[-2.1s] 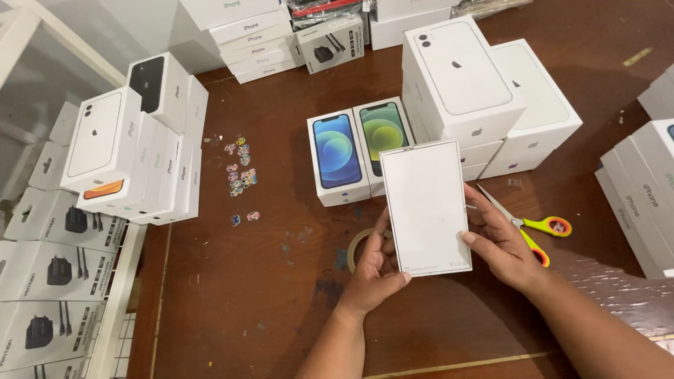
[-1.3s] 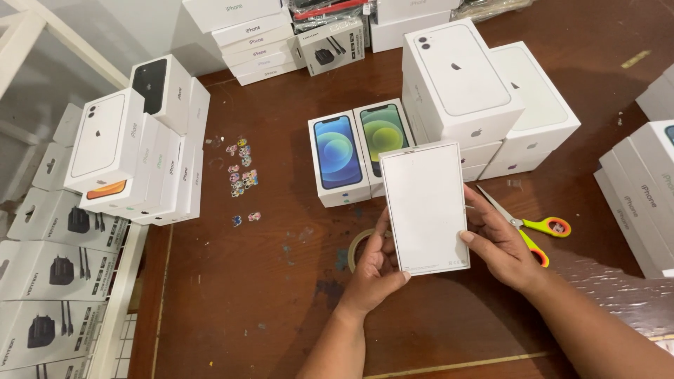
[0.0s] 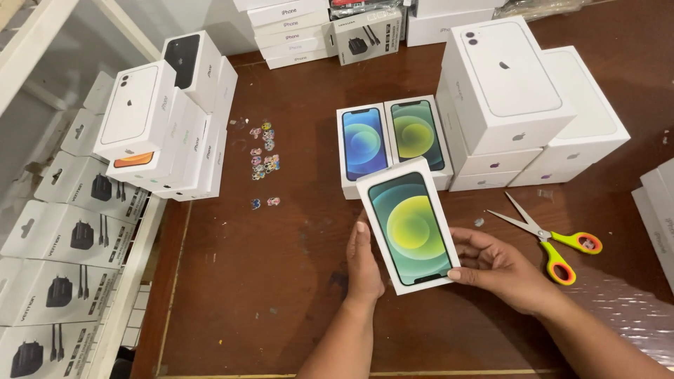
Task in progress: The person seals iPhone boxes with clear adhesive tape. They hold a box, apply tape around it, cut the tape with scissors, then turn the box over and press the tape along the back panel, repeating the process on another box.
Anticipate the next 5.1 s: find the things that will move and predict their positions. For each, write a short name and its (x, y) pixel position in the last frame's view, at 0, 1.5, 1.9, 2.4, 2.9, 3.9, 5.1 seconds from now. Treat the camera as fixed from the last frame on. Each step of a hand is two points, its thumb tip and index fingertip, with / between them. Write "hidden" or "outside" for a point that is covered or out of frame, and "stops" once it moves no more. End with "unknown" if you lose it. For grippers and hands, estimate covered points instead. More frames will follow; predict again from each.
white iPhone box with green phone picture: (409, 227) (480, 257) (447, 221) (457, 220) (438, 231) (418, 245) (479, 257)
left hand: (360, 223)/(374, 201) (429, 273)/(429, 226) (417, 263)/(400, 222) (434, 265)/(419, 222) (418, 244)/(420, 213) (391, 248)/(430, 229) (495, 337)/(502, 298)
right hand: (453, 277)/(441, 236) (599, 184)/(514, 183) (485, 244)/(494, 210) (492, 239)/(497, 201) (462, 260)/(467, 203) (443, 339)/(441, 255) (481, 232)/(489, 195)

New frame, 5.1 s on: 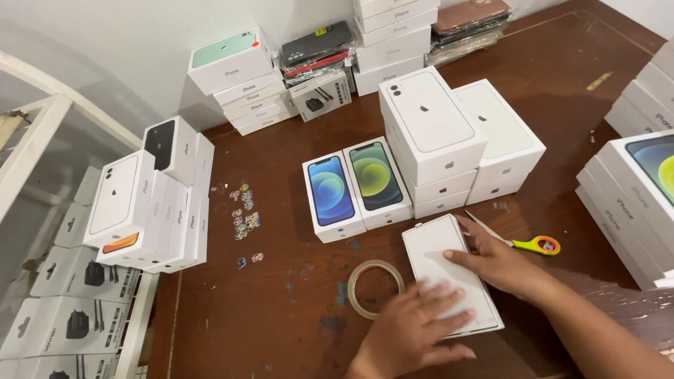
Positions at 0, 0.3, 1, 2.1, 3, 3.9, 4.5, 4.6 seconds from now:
roll of clear adhesive tape: (376, 290) (376, 290) (392, 295) (406, 285) (398, 277) (401, 263) (404, 269) (408, 286)
left hand: (474, 355)/(472, 314) (376, 276)/(351, 241) (372, 275)/(362, 253) (383, 269)/(391, 254) (374, 264)/(376, 248) (399, 277)/(378, 254) (377, 268)/(372, 247) (378, 277)/(373, 253)
right hand: (448, 253)/(451, 216) (449, 250)/(460, 218) (438, 291)/(427, 243) (430, 312)/(419, 274) (425, 298)/(426, 281) (430, 287)/(433, 268) (434, 309)/(449, 276) (435, 307)/(433, 266)

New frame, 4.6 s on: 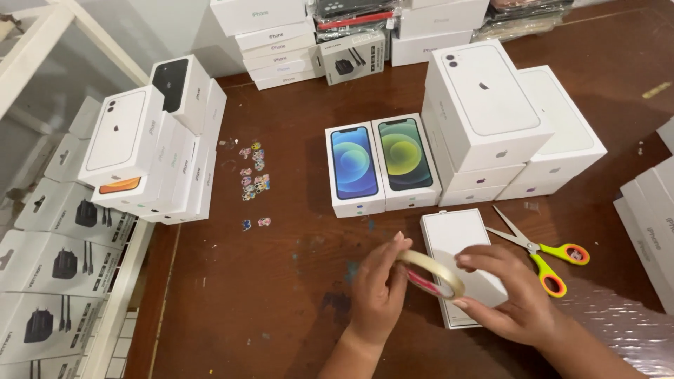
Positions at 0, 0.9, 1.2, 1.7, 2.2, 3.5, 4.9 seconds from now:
roll of clear adhesive tape: (430, 275) (444, 313) (429, 297) (413, 273) (421, 274) (423, 296) (432, 297)
left hand: (400, 261)/(403, 236) (442, 298)/(434, 261) (410, 278)/(393, 234) (393, 249)/(398, 252) (402, 252)/(406, 254) (411, 265)/(430, 255) (447, 315)/(453, 276)
right hand: (458, 301)/(464, 259) (444, 327)/(455, 310) (446, 316)/(457, 298) (435, 306)/(450, 286) (449, 297)/(459, 278) (455, 289)/(443, 270) (478, 310)/(478, 313)

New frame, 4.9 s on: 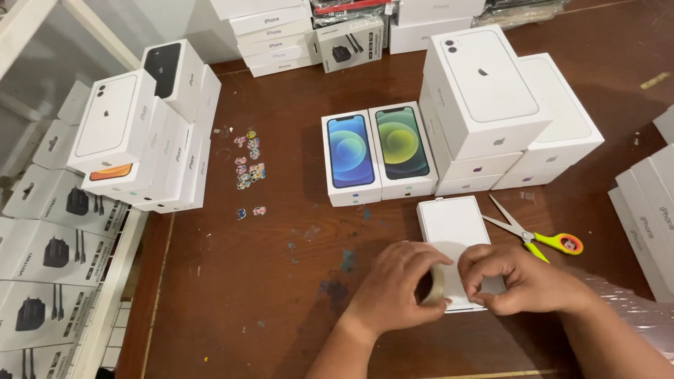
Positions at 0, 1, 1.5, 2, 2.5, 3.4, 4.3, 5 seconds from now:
roll of clear adhesive tape: (428, 285) (410, 316) (388, 288) (391, 289) (393, 289) (395, 291) (390, 292) (399, 298)
scissors with yellow and orange handles: (529, 237) (529, 237) (530, 238) (548, 235) (500, 289) (480, 285) (508, 285) (510, 239)
left hand: (442, 303)/(449, 265) (430, 310)/(465, 290) (393, 250)/(397, 222) (394, 250)/(397, 222) (402, 253)/(404, 225) (409, 259)/(414, 227) (399, 253)/(401, 221) (416, 266)/(425, 240)
right hand: (473, 298)/(473, 301) (483, 279)/(478, 285) (544, 269)/(572, 256) (573, 259)/(588, 245) (532, 325)/(542, 328) (505, 323)/(531, 311) (535, 322)/(530, 318) (524, 229)/(539, 231)

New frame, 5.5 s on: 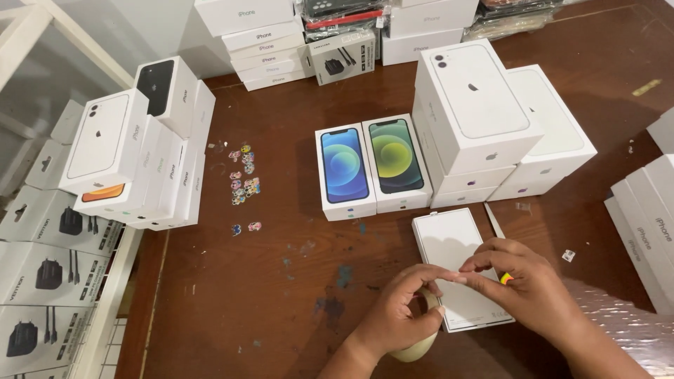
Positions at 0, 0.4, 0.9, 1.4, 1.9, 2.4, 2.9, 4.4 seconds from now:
roll of clear adhesive tape: (414, 328) (401, 319) (382, 311) (381, 313) (381, 310) (380, 310) (382, 313) (406, 316)
left hand: (438, 309)/(456, 281) (422, 297)/(435, 263) (393, 275)/(402, 242) (391, 278)/(402, 243) (393, 274)/(400, 242) (392, 272)/(399, 241) (400, 279)/(406, 244) (419, 312)/(420, 260)
right hand: (464, 281)/(465, 274) (463, 267)/(463, 266) (431, 269)/(443, 279) (438, 273)/(453, 273) (447, 261)/(469, 250) (439, 267)/(464, 251) (419, 269)/(419, 245) (438, 268)/(437, 268)

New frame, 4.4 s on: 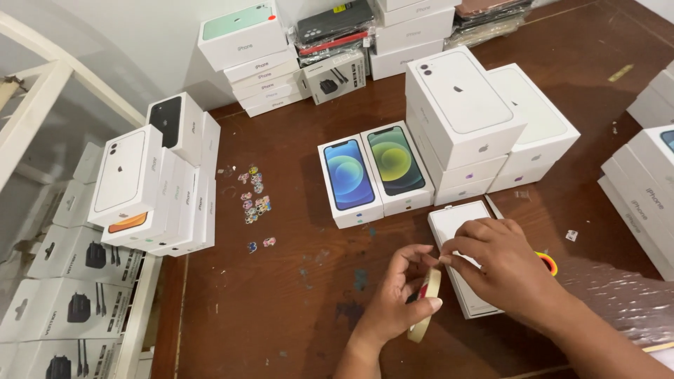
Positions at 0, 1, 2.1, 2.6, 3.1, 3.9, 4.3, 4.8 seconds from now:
white iPhone box with green phone picture: (477, 259) (477, 259) (477, 259) (477, 259) (477, 259) (477, 259) (477, 259) (451, 258)
roll of clear adhesive tape: (423, 305) (427, 319) (418, 316) (419, 318) (421, 321) (424, 326) (421, 324) (387, 313)
scissors with yellow and orange handles: (516, 238) hidden (557, 235) (508, 261) (494, 261) (559, 239) (560, 260) (570, 265)
left hand: (435, 300)/(431, 252) (437, 296)/(444, 249) (424, 282)/(412, 229) (428, 288)/(415, 229) (431, 289)/(416, 229) (435, 293)/(421, 232) (428, 289)/(410, 228) (404, 287)/(381, 223)
right hand: (449, 258)/(447, 259) (455, 234)/(453, 230) (579, 261)/(594, 245) (535, 276)/(546, 250) (520, 275)/(532, 259) (571, 270)/(601, 253) (586, 290)/(582, 264) (464, 305)/(452, 267)

